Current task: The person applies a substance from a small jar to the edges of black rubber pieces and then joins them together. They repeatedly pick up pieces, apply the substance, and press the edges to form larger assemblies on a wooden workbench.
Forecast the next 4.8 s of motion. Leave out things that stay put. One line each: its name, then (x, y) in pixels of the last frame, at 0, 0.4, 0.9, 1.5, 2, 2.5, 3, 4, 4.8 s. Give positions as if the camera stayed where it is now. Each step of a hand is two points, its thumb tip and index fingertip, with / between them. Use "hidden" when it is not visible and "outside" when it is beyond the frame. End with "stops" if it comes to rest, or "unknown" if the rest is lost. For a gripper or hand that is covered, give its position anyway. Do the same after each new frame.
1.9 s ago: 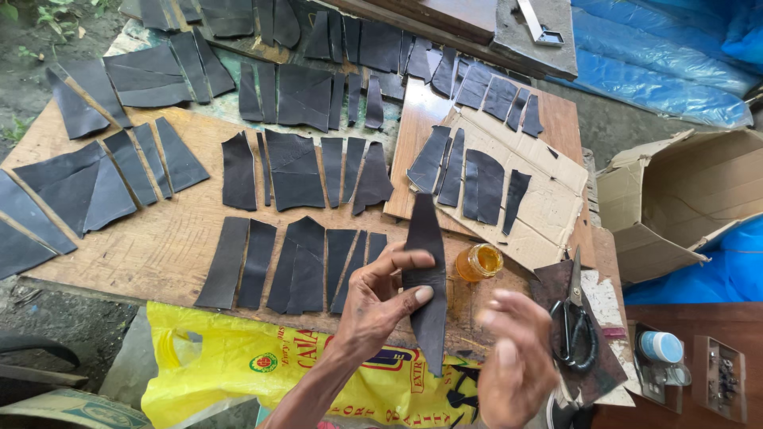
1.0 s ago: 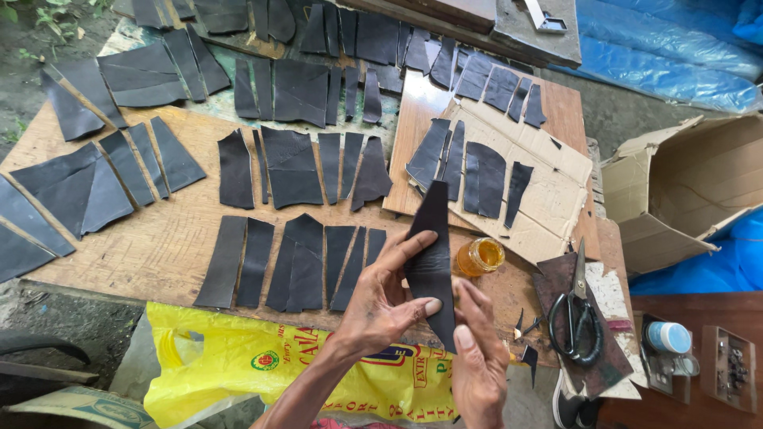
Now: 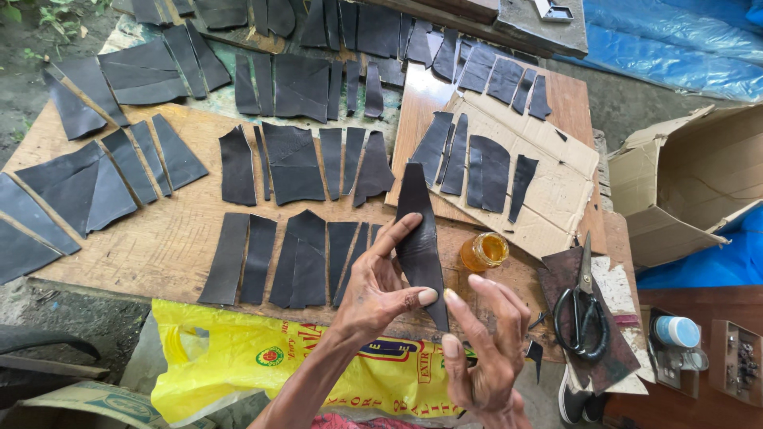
tapered black rubber piece: (420, 244) (420, 243) (421, 242) (398, 237) (463, 291) (573, 228) (558, 197) (542, 196) (537, 198)
left hand: (436, 299)/(419, 216) (435, 297)/(416, 214) (441, 294)/(418, 213) (412, 288)/(392, 218) (461, 342)/(459, 266) (567, 242)/(554, 193) (598, 231)/(535, 228) (575, 225)/(526, 223) (443, 311)/(455, 258)
right hand: (450, 334)/(453, 295) (506, 352)/(469, 300) (473, 338)/(451, 284) (462, 359)/(430, 317) (502, 289)/(501, 245) (580, 287)/(608, 251) (558, 184)/(589, 148) (535, 204)/(570, 164) (560, 244)/(591, 221)

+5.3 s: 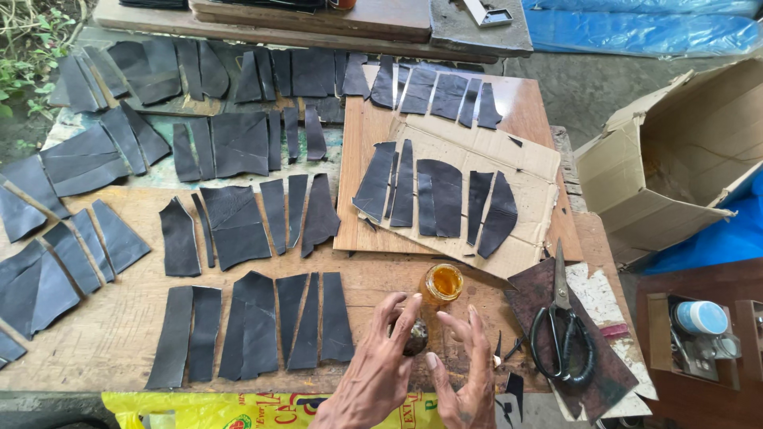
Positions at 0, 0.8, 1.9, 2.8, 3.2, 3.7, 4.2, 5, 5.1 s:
small glass jar of amber glue: (440, 286) (440, 286) (426, 334) (436, 326) (422, 305) (406, 338) (420, 334) (424, 322) (425, 333)
glue-crusted jar lid: (411, 335) (458, 290) (445, 328) (446, 310) (429, 296) (408, 329) (423, 325) (435, 307) (424, 320)
left hand: (408, 363)/(416, 295) (378, 335)/(384, 322) (442, 369)/(413, 298) (455, 368)/(444, 311) (447, 323)/(406, 279) (434, 365)/(405, 319) (438, 395)/(439, 350) (428, 389)/(411, 313) (431, 409)/(434, 332)
right hand: (433, 355)/(474, 306) (445, 312)/(471, 261) (416, 359)/(441, 279) (478, 367)/(480, 267) (435, 344)/(444, 290) (417, 365)/(419, 326) (425, 401)/(410, 361) (419, 368)/(434, 312) (419, 378)/(428, 317)

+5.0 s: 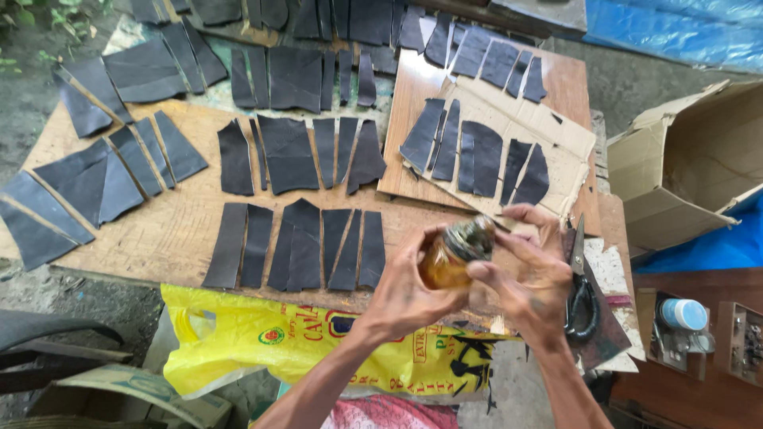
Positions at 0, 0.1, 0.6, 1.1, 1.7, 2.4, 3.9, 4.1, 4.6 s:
small glass jar of amber glue: (444, 265) (444, 273) (449, 260) (455, 278) (453, 285) (450, 276) (455, 267) (462, 267) (455, 262)
glue-crusted jar lid: (470, 240) (458, 249) (458, 238) (472, 255) (463, 256) (474, 253) (474, 243) (476, 241) (463, 240)
left hand: (464, 296)/(451, 238) (469, 307)/(473, 254) (461, 285)/(447, 240) (479, 312)/(487, 280) (456, 315)/(487, 279) (482, 301)/(480, 243) (479, 293)/(479, 252) (484, 298)/(481, 272) (477, 284)/(471, 247)
right hand: (466, 271)/(481, 232) (465, 278)/(475, 235) (477, 269)/(471, 251) (479, 301)/(477, 259) (479, 290)/(492, 259) (469, 288)/(503, 246) (478, 279)/(483, 249) (486, 269)/(496, 244) (486, 275)/(493, 243)

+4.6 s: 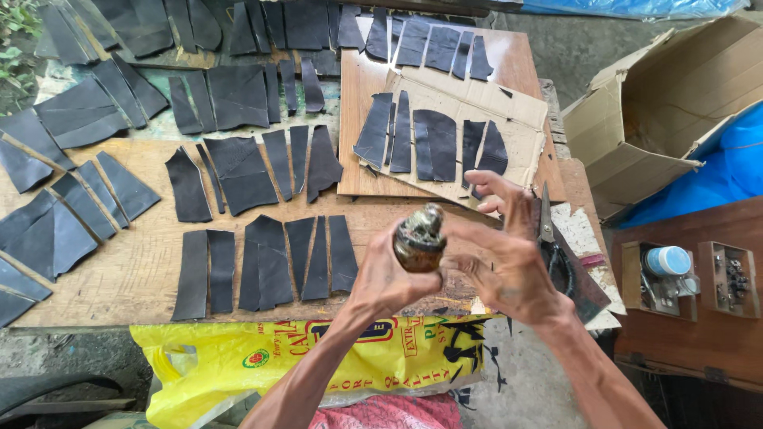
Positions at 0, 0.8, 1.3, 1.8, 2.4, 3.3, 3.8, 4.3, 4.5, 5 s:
small glass jar of amber glue: (416, 255) (418, 259) (413, 231) (417, 243) (421, 246) (425, 272) (413, 259) (374, 195) (410, 222) (416, 205)
glue-crusted jar lid: (421, 232) (426, 233) (419, 204) (422, 221) (429, 226) (431, 240) (418, 225) (372, 177) (416, 201) (413, 188)
left hand: (439, 273)/(430, 238) (450, 283)/(451, 235) (432, 236)/(402, 193) (438, 249)/(423, 216) (444, 275)/(444, 243) (425, 301)/(458, 268) (403, 285)/(442, 258) (396, 200)/(377, 176) (431, 223)/(407, 188) (441, 212)/(409, 188)
right hand: (443, 265)/(443, 231) (443, 275)/(446, 237) (414, 267)/(446, 210) (429, 246)/(440, 211) (455, 260)/(454, 225) (474, 262)/(460, 225) (442, 236)/(442, 219) (438, 287)/(416, 261) (420, 215)/(410, 176) (408, 207)/(431, 180)

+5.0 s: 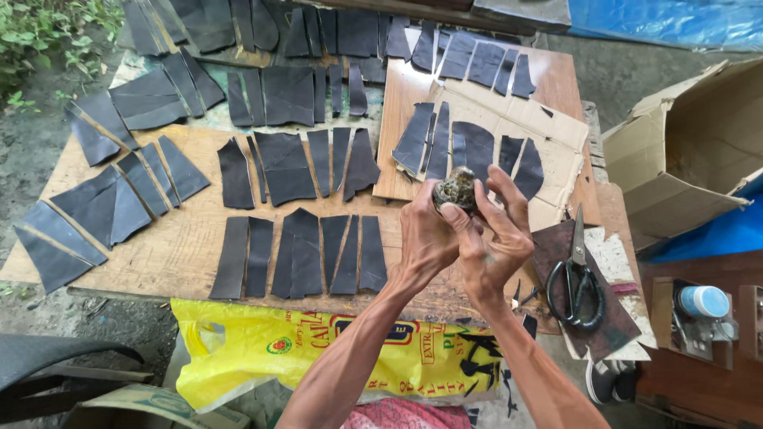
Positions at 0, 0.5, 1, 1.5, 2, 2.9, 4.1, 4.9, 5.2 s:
small glass jar of amber glue: (454, 210) (441, 229) (435, 238) (435, 232) (441, 250) (437, 235) (441, 247) (431, 229) (434, 237)
glue-crusted jar lid: (457, 192) (448, 210) (438, 219) (442, 214) (448, 231) (442, 214) (447, 224) (431, 217) (438, 224)
left hand: (480, 219)/(449, 193) (466, 245)/(461, 201) (456, 256)/(448, 214) (457, 243)/(439, 207) (465, 275)/(468, 231) (464, 248)/(448, 202) (465, 258)/(450, 212) (454, 232)/(445, 210) (460, 250)/(449, 218)
right hand: (450, 211)/(475, 186) (467, 246)/(469, 220) (460, 209)/(459, 224) (453, 233)/(460, 222) (471, 261)/(469, 234) (496, 232)/(495, 223) (521, 202)/(465, 192) (444, 228)/(443, 224) (449, 245)/(456, 221)

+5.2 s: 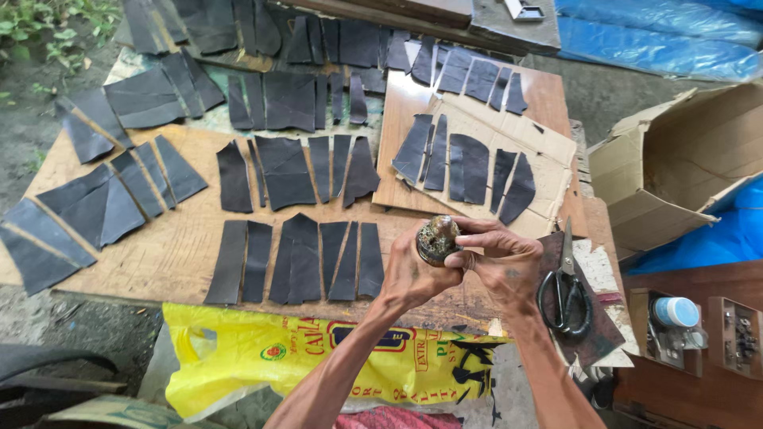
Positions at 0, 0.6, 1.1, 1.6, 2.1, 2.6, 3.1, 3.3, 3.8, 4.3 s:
small glass jar of amber glue: (434, 250) (461, 253) (446, 256) (450, 264) (467, 261) (456, 264) (454, 269) (450, 263) (437, 265) (439, 265)
glue-crusted jar lid: (440, 237) (459, 234) (444, 235) (449, 243) (464, 237) (453, 242) (451, 248) (451, 241) (439, 252) (441, 251)
left hand: (460, 263)/(449, 232) (438, 229)/(441, 201) (424, 223)/(418, 207) (417, 257)/(454, 211) (428, 221)/(443, 214) (430, 214)/(427, 188) (413, 227)/(453, 222) (433, 232)/(452, 226) (432, 244)/(437, 231) (433, 253)/(439, 234)
right hand: (450, 258)/(458, 235) (428, 255)/(459, 206) (419, 258)/(448, 208) (435, 264)/(457, 217) (436, 254)/(478, 204) (429, 259)/(489, 202) (427, 267)/(475, 210) (425, 262)/(473, 212) (424, 263)/(457, 216) (427, 263)/(453, 220)

